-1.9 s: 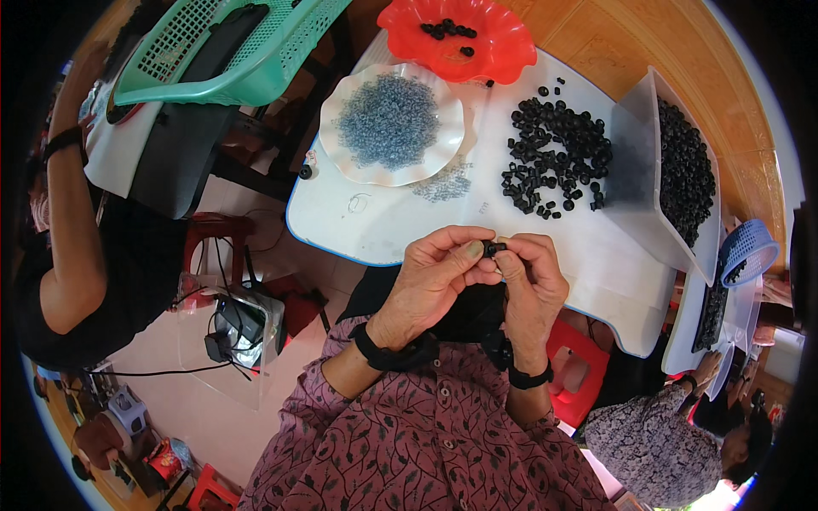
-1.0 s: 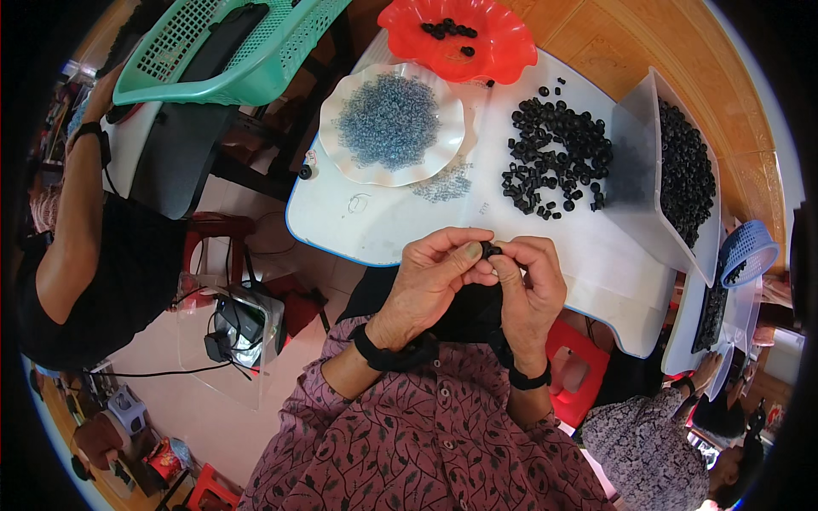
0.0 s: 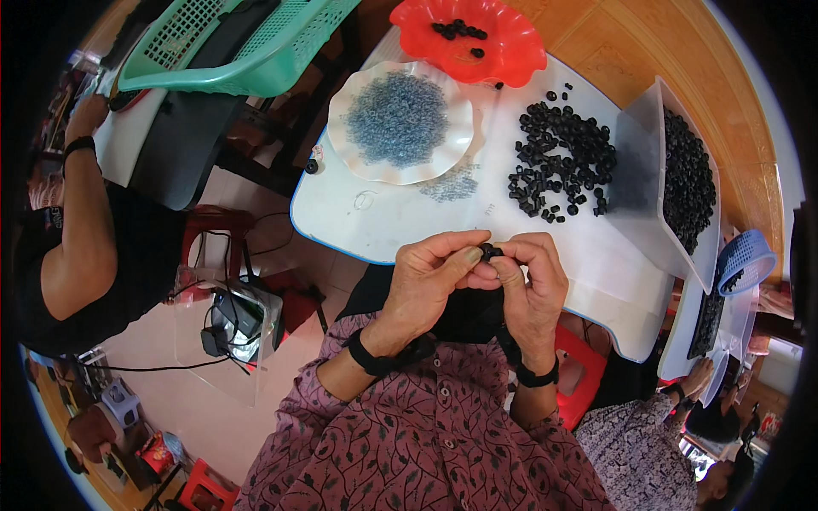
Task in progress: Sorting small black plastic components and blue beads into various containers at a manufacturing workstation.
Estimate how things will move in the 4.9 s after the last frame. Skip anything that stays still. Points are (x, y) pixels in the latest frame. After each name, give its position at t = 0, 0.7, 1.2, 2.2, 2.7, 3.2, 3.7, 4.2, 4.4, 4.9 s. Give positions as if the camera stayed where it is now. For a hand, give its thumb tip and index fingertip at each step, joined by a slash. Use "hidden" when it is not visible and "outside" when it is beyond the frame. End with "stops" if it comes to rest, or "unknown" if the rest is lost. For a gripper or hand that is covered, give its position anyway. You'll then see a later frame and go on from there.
round black plastic cap assembly: (488, 252) (488, 255) (489, 260) hidden hidden hidden hidden (470, 250) (468, 255) (466, 265)
left hand: (475, 251)/(488, 236) (480, 267)/(488, 241) (475, 267)/(485, 248) (477, 266)/(484, 251) (470, 259)/(478, 248) (470, 259)/(481, 244) (472, 262)/(483, 250) (450, 250)/(474, 231) (449, 259)/(473, 233) (457, 272)/(474, 239)
right hand: (497, 256)/(505, 248) (499, 257)/(505, 250) (492, 266)/(500, 254) (477, 260)/(481, 239) (459, 245)/(477, 225) (465, 241)/(482, 222) (463, 241)/(493, 221) (512, 250)/(490, 221) (512, 261)/(488, 230) (442, 288)/(485, 234)

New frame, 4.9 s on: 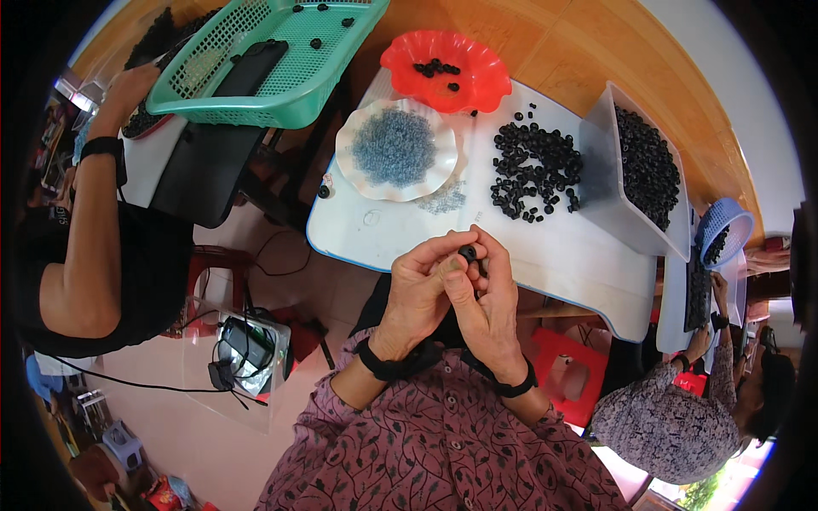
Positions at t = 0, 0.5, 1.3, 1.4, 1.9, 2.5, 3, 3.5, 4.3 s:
round black plastic cap assembly: (467, 254) (465, 264) (464, 275) (463, 276) (475, 281) (478, 269) (470, 260) (479, 210) hidden
left hand: (460, 261)/(470, 234) (459, 271)/(470, 247) (449, 279)/(473, 256) (443, 279)/(471, 255) (471, 286)/(476, 264) (486, 285)/(480, 256) (474, 269)/(474, 248) (452, 236)/(452, 217) (440, 228)/(442, 213)
right hand: (450, 273)/(479, 229) (443, 284)/(474, 236) (440, 310)/(486, 245) (438, 313)/(485, 248) (492, 283)/(486, 265) (500, 264)/(486, 259) (488, 255)/(480, 254) (492, 204)/(488, 209) (561, 165)/(555, 164)

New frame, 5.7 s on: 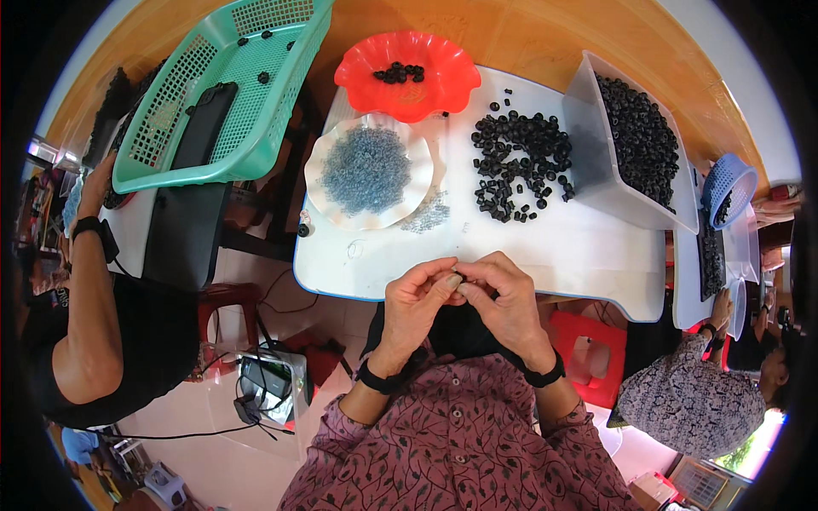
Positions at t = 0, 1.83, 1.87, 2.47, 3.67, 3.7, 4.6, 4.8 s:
small black plastic cylinder: hidden hidden hidden hidden (536, 222) (537, 222) (483, 261) (483, 262)
left hand: (451, 279)/(455, 260) (434, 270)/(443, 256) (434, 270)/(443, 256) (437, 270)/(449, 256) (450, 267)/(461, 259) (450, 267)/(462, 259) (459, 267)/(472, 257) (462, 269)/(475, 257)
right hand: (466, 286)/(461, 267) (462, 267)/(463, 255) (462, 267)/(463, 256) (465, 271)/(466, 256) (535, 229)/(539, 220) (535, 228)/(539, 219) (491, 266)/(486, 252) (491, 269)/(489, 248)

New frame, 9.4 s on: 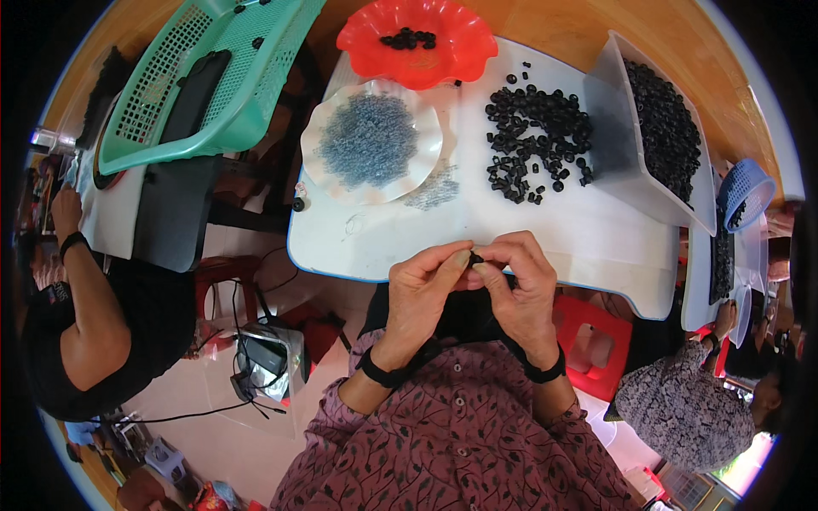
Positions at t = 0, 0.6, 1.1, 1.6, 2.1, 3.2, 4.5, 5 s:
round black plastic cap: (474, 259) hidden hidden (472, 256) (466, 252) (457, 89) hidden hidden
left hand: (462, 257)/(470, 244) (468, 261)/(466, 245) (471, 262)/(478, 245) (471, 262)/(478, 242) (460, 256)/(472, 240) (427, 224)/(434, 210) (423, 232)/(421, 214) (419, 230)/(417, 218)
right hand: (486, 261)/(485, 253) (481, 266)/(478, 253) (466, 254)/(475, 231) (447, 258)/(478, 221) (455, 262)/(480, 218) (469, 89)/(465, 89) outside (474, 371)/(460, 353)

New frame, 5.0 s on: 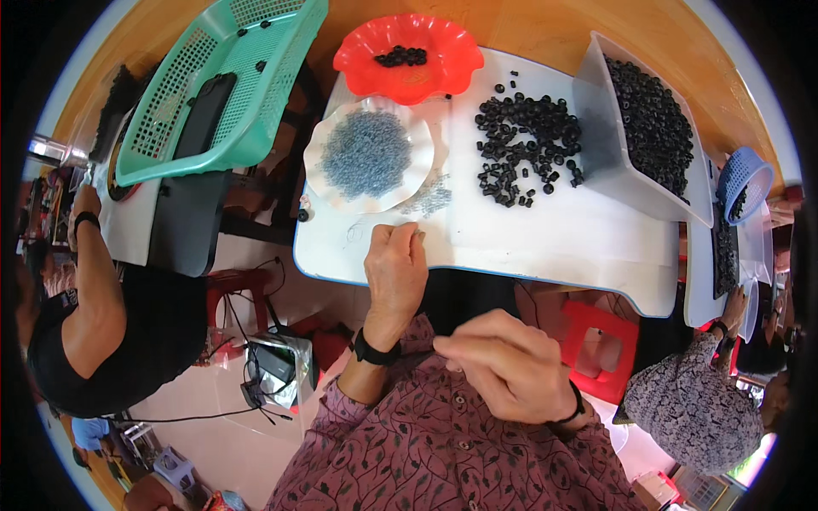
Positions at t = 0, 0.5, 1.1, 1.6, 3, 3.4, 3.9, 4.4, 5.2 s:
round black plastic cap: (548, 189) (548, 189) (548, 189) (548, 189) (517, 225) (511, 230) (498, 234) (492, 236) (492, 240)
left hand: (416, 236)/(414, 225) (410, 235)/(408, 230) (458, 229)/(468, 242) (480, 228)/(485, 240) (510, 233)/(515, 212) (508, 242)/(508, 222) (485, 239)/(495, 221) (483, 245)/(488, 226) (488, 251)/(490, 231)
right hand: (463, 363)/(446, 344) (465, 289)/(454, 277) (487, 245)/(485, 229) (515, 228)/(517, 222) (534, 228)/(533, 223) (543, 230)/(536, 226) (523, 243)/(521, 234) (516, 247)/(515, 237) (506, 250)/(508, 240)

